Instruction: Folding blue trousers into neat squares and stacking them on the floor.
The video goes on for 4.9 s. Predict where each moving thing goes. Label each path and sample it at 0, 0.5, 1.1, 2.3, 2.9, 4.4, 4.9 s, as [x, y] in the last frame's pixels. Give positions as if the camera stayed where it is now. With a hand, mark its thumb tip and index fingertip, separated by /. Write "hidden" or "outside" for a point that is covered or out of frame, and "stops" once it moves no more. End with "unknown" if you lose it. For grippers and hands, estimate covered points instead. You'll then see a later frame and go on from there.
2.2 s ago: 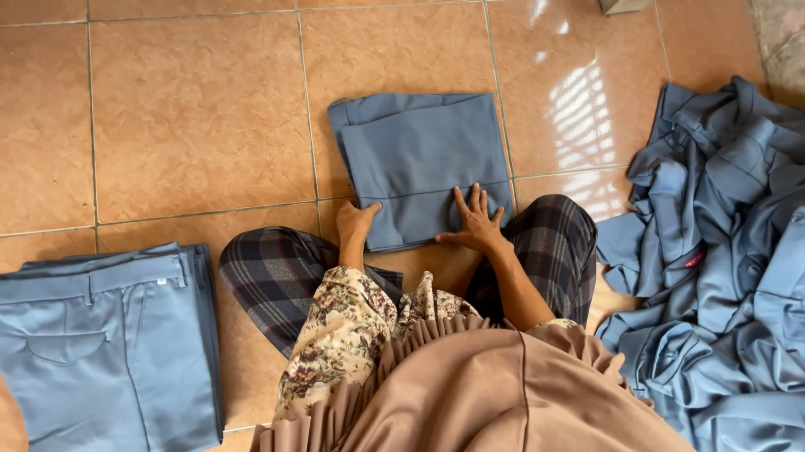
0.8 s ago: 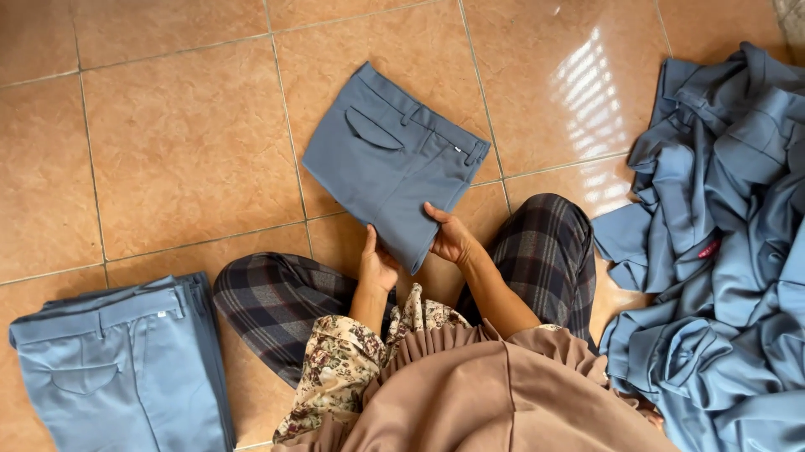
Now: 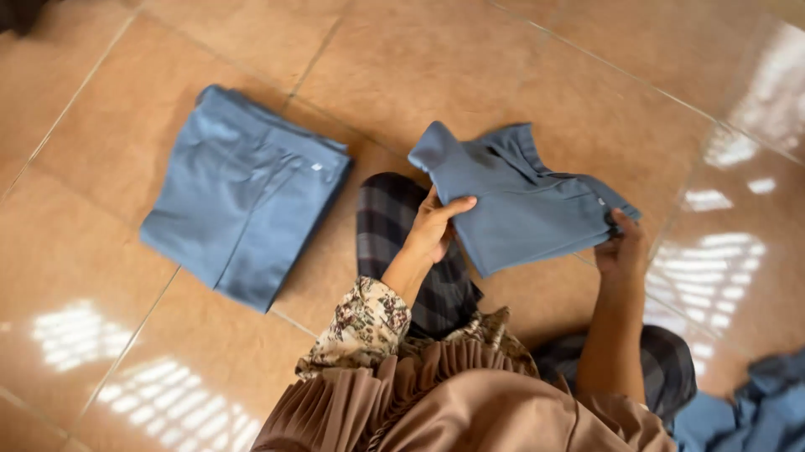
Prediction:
blue trousers: [522, 201] [194, 178] [211, 216] [247, 196] stops
left hand: [475, 204]/[455, 177] [189, 233]/[156, 222] [220, 290]/[191, 290] [393, 167]/[377, 140] [614, 305]/[637, 285] outside outside
right hand: [618, 206]/[621, 218] [328, 115]/[351, 89] [312, 185]/[322, 156] [434, 174]/[455, 151] [635, 328]/[668, 332] outside outside

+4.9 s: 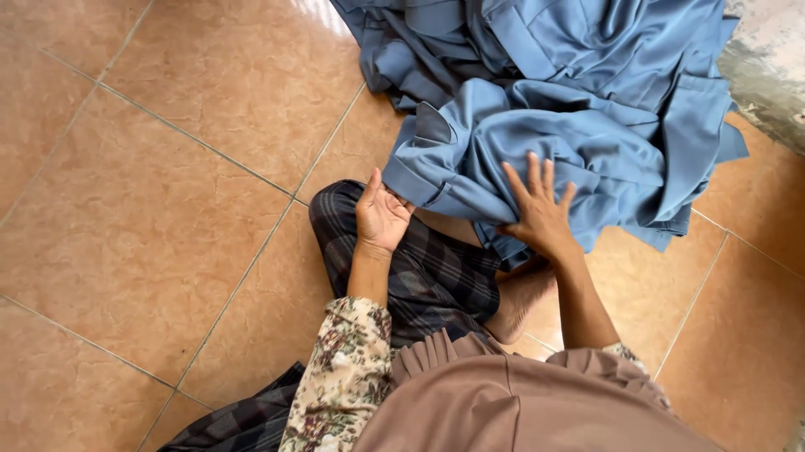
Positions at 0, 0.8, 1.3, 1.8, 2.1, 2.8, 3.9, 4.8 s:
blue trousers: [522, 163] [513, 146] [469, 195] [419, 156] [405, 162] [377, 203] [387, 226] [352, 206]
left hand: [375, 171]/[403, 160] [428, 209]/[407, 152] [303, 211]/[269, 189] [342, 264]/[345, 215] [345, 239]/[346, 220] [251, 229]/[250, 237] [237, 308]/[233, 294] [201, 229]/[137, 232]
right hand: [502, 229]/[509, 162] [620, 142]/[623, 143] [587, 65]/[601, 82] [462, 219]/[431, 179] [449, 232]/[418, 186] [383, 83]/[397, 93] [279, 279]/[272, 279] [432, 209]/[400, 210]

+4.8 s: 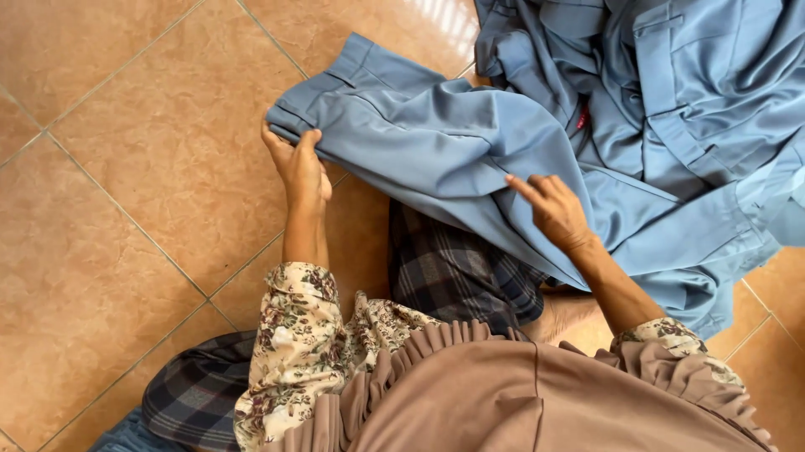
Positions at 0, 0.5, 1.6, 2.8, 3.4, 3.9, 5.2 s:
blue trousers: [465, 157] [470, 145] [381, 112] [269, 201] [248, 224] [233, 226] [186, 265]
left hand: [319, 127]/[264, 108] [310, 121]/[261, 102] [204, 161]/[156, 171] [112, 364]/[87, 383] [240, 251]/[285, 253] [150, 306]/[161, 284] [157, 342]/[107, 380]
right hand: [537, 188]/[508, 177] [517, 177]/[498, 176] [389, 156]/[392, 144] [288, 245]/[286, 244] [269, 252]/[268, 252] [314, 233]/[304, 233] [334, 197]/[319, 194]

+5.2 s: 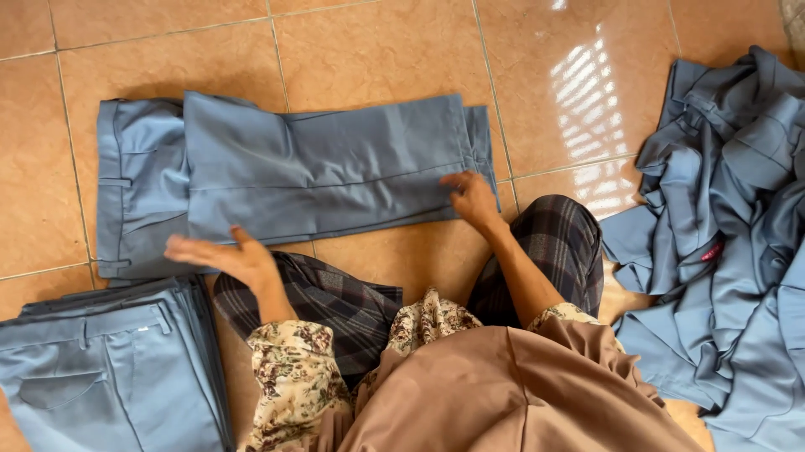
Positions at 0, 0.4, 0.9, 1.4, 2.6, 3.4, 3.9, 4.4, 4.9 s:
blue trousers: [302, 176] [303, 174] [303, 172] [305, 176] [308, 179] [289, 192] [287, 184] [291, 178] [299, 179]
left hand: [239, 224]/[186, 231] [328, 238]/[330, 222] [323, 232]/[313, 213] [319, 225]/[312, 224] [403, 181]/[403, 161] [333, 140]/[324, 115] [403, 175]/[393, 150] [345, 179]/[327, 159] [355, 189]/[339, 173]
right hand: [454, 192]/[442, 183] [456, 157]/[475, 148] [455, 120]/[467, 108] [484, 176]/[495, 160] [414, 175]/[410, 151] [449, 133]/[457, 107] [415, 164]/[420, 137] [468, 149]/[480, 127] [474, 172]/[493, 167]

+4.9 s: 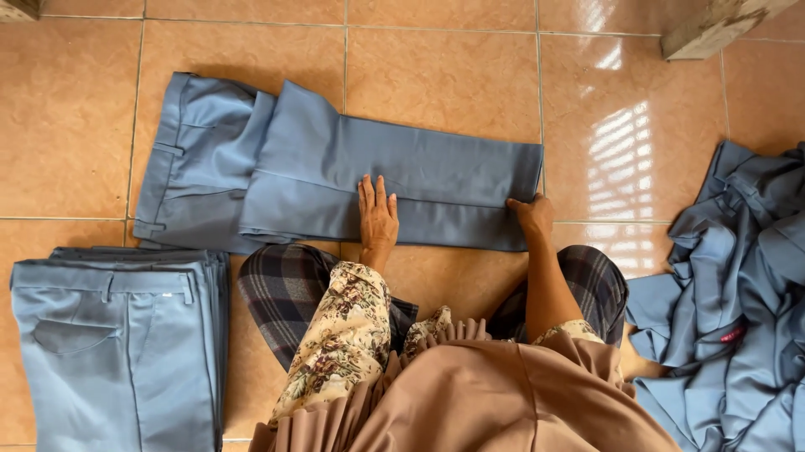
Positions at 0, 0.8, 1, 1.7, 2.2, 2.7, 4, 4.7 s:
blue trousers: [340, 176] [418, 194] [425, 193] [412, 193] [399, 189] [351, 179] [341, 195] [348, 182]
left hand: [394, 196]/[381, 177] [540, 221]/[525, 196] [510, 240]/[506, 232] [468, 253]/[465, 252] [471, 242]/[469, 234] [382, 183]/[371, 188] [429, 193]/[422, 167] [393, 213]/[373, 188]
right hand: [507, 202]/[526, 201] [680, 148]/[692, 128] [669, 139]/[677, 118] [652, 135]/[650, 118] [597, 139]/[599, 123] [394, 210]/[400, 185] [463, 173]/[477, 151] [518, 212]/[531, 206]

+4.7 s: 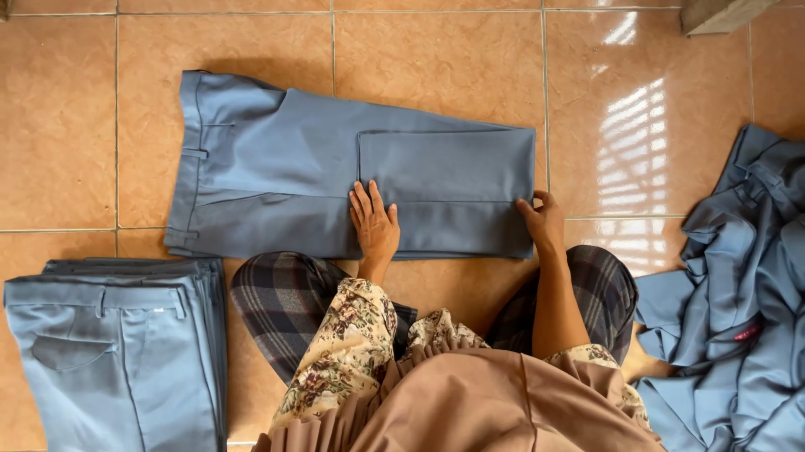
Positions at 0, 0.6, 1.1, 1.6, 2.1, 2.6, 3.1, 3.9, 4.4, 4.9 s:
blue trousers: [346, 176] [435, 183] [459, 175] [435, 169] [442, 172] [451, 208] [449, 211] [444, 208] stops
left hand: [392, 206]/[371, 182] [461, 216]/[446, 191] [500, 210]/[503, 202] [364, 188]/[358, 184] [365, 212]/[344, 194] [396, 182]/[383, 161] [402, 180]/[389, 156] [366, 153]/[344, 142] [332, 133]/[334, 147] [362, 148]/[339, 157]
right hand: [519, 201]/[532, 195] [604, 194]/[612, 190] [544, 177]/[566, 177] [413, 202]/[412, 194] [510, 214]/[529, 202] [518, 155]/[517, 143] [488, 155]/[494, 145] [514, 125]/[511, 117] [544, 127]/[547, 123] [533, 117]/[532, 110]

